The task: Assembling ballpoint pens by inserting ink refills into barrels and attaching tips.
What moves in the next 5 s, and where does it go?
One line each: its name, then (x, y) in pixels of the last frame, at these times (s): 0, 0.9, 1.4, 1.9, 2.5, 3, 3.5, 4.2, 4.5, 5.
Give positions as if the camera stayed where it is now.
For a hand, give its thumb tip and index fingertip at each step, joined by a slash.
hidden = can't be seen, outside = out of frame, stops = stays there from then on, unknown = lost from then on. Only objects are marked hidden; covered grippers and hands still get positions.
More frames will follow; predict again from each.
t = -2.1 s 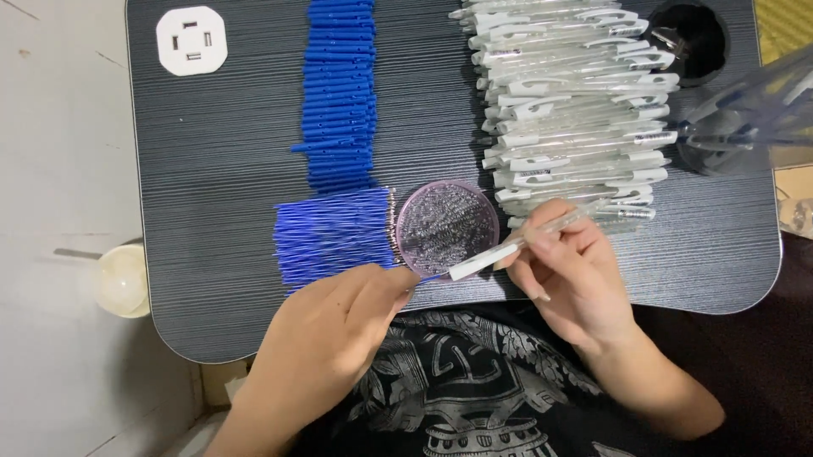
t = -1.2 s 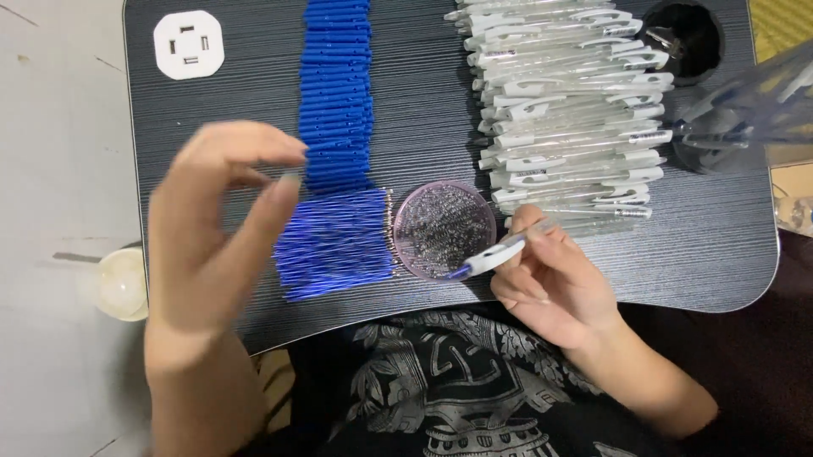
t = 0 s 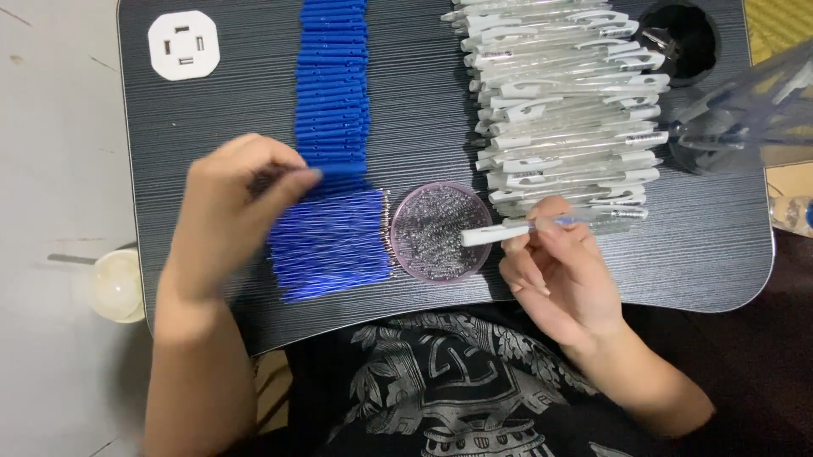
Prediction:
clear pen barrel with white clip: (523, 228) (515, 239) (511, 273) (553, 324) (570, 332) (570, 284) (575, 318) (560, 302) (565, 296) hidden
blue plastic pen plunger: (324, 170) (403, 241) hidden hidden hidden (462, 325) (443, 321) (416, 315) (424, 316) hidden
left hand: (318, 177)/(310, 184) (391, 251)/(371, 249) (433, 294)/(405, 282) (440, 328)/(429, 307) (445, 317)/(419, 313) (471, 350)/(446, 311) (441, 309)/(433, 327) (409, 314)/(405, 325) (423, 309)/(408, 323) (372, 311)/(371, 330)
right hand: (539, 227)/(539, 226) (524, 243)/(524, 241) (525, 272)/(521, 265) (540, 342)/(531, 319) (555, 348)/(544, 313) (579, 274)/(561, 282) (565, 326)/(544, 315) (659, 299)/(641, 288) (669, 289)/(648, 279) unknown

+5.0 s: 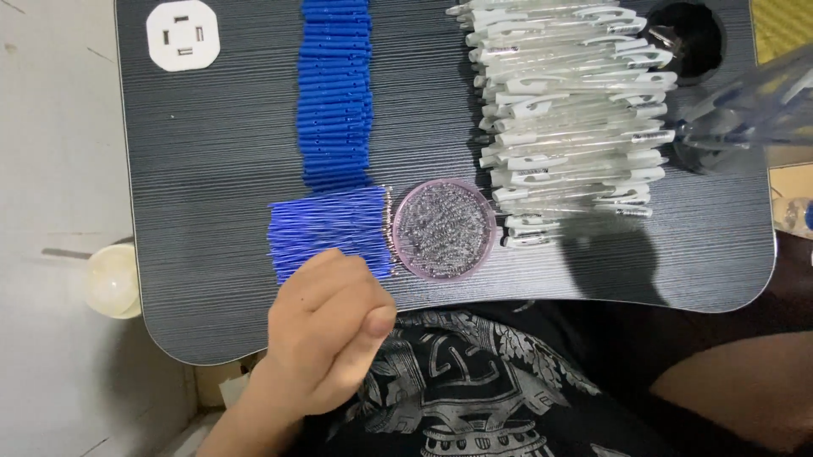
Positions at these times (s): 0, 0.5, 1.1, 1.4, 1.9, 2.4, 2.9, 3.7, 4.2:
clear pen barrel with white clip: (572, 235) (572, 235) (557, 255) (557, 260) (557, 262) (553, 257) (565, 267) (515, 257) (510, 246)
left hand: (380, 310)/(377, 330) (393, 296)/(390, 319) (440, 264)/(433, 257) (443, 263)/(436, 256) (448, 264)/(438, 266) (443, 264)/(446, 254) (446, 265)/(440, 265) (459, 266)/(450, 265) (468, 264)/(446, 261)

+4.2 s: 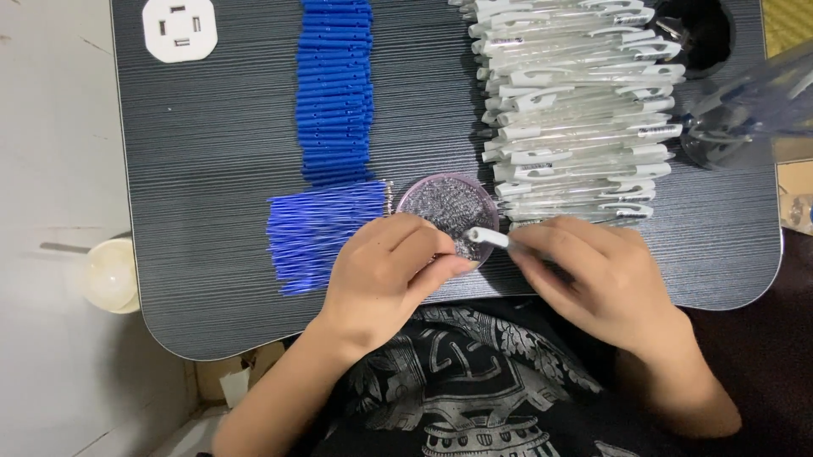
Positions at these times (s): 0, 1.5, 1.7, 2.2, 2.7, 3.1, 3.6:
clear pen barrel with white clip: (511, 242) (519, 239) (502, 253) (564, 252) (559, 249) (550, 239) (536, 239)
blue plastic pen plunger: hidden hidden hidden hidden (333, 153) (408, 198) (449, 238)
left hand: (468, 260)/(446, 257) (407, 254)/(397, 265) (436, 273)/(424, 280) (331, 140)/(311, 148) (313, 143)/(313, 155) (370, 212)/(376, 210) (399, 238)/(420, 237)
right hand: (516, 255)/(517, 237) (515, 235)/(512, 228) (507, 247)/(493, 238) (547, 249)/(553, 236) (542, 250)/(549, 234) (537, 242)/(544, 230) (527, 243)/(525, 226)

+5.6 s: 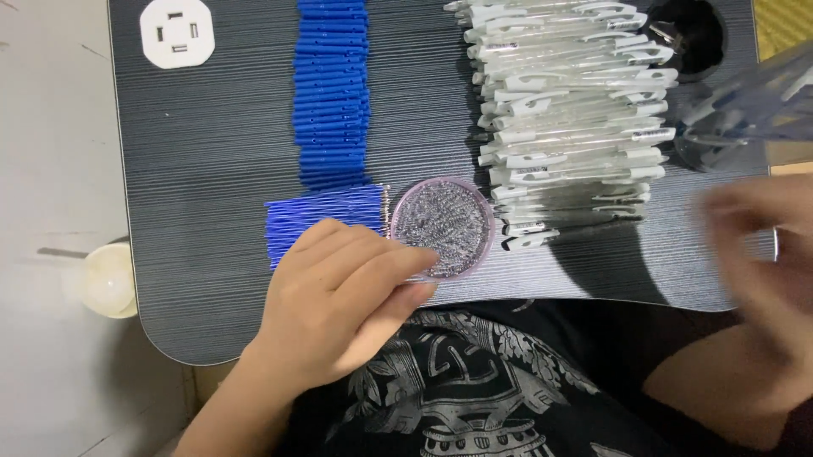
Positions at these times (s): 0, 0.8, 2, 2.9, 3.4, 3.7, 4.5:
clear pen barrel with white clip: (572, 234) (563, 262) (581, 257) (562, 273) (527, 267) (530, 269) (562, 259)
left hand: (427, 280)/(425, 267) (425, 241)/(437, 248) (349, 253)/(346, 255) (335, 252)/(343, 270) (398, 283)/(412, 286) (401, 283)/(415, 287) (324, 168)/(300, 138)

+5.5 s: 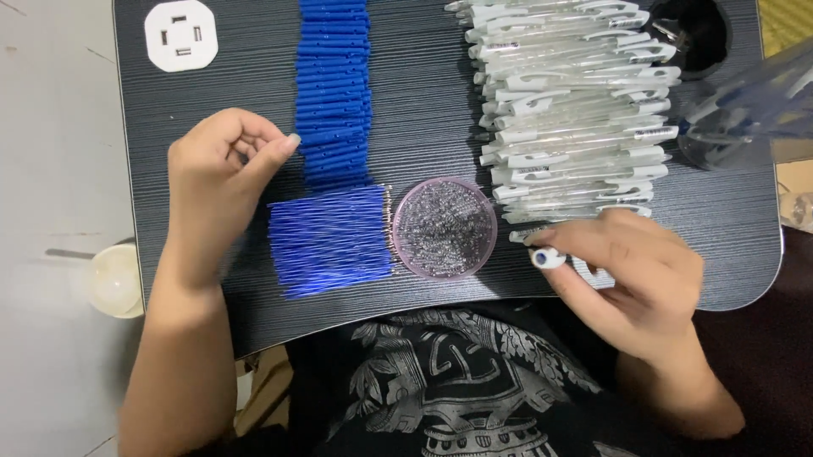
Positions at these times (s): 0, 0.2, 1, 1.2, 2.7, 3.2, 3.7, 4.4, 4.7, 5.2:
clear pen barrel with white clip: (553, 256) (536, 245) (505, 270) (505, 275) hidden hidden hidden hidden hidden hidden
blue plastic pen plunger: (320, 142) (380, 189) (451, 268) hidden hidden hidden hidden hidden hidden hidden
clear pen barrel with white clip: hidden hidden hidden hidden hidden hidden (567, 228) (561, 244) (566, 244) (659, 223)
left hand: (296, 139)/(287, 152) (347, 188)/(332, 193) (461, 275)/(431, 276) (466, 277)/(430, 283) unknown
right hand: (546, 256)/(546, 245) (529, 254)/(521, 230) (499, 278)/(483, 247) (507, 262)/(489, 248) unknown

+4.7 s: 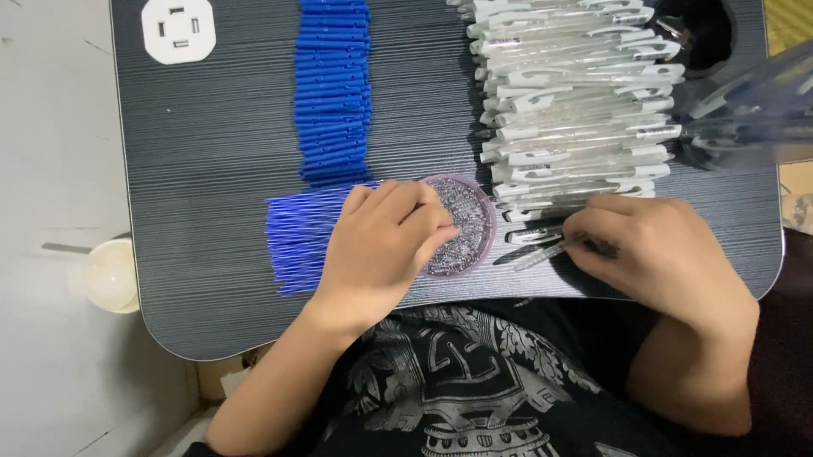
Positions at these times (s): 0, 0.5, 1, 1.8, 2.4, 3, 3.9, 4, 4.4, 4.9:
clear pen barrel with white clip: (569, 245) (665, 225) (591, 216) (611, 205) (612, 203) (559, 209) (517, 231) (542, 216) (559, 209) (543, 207)
thin blue ink refill: hidden hidden hidden hidden hidden hidden (438, 265) (488, 254) hidden hidden
left hand: (453, 225)/(438, 227) (454, 229)/(448, 235) (465, 241)/(457, 240) (351, 239)/(347, 227) (341, 234)/(338, 235) (329, 238)/(340, 244) (438, 372)/(405, 248) (361, 319)/(343, 211) (323, 149)/(307, 123) (323, 144)/(312, 143)
right hand: (575, 244)/(577, 239) (647, 216)/(665, 214) (590, 208)/(593, 218) (629, 186)/(615, 192) (632, 185)/(619, 188) (599, 199)/(593, 211) (546, 222)/(540, 227) (563, 212)/(558, 214) (583, 198)/(577, 202) (577, 202)/(569, 205)

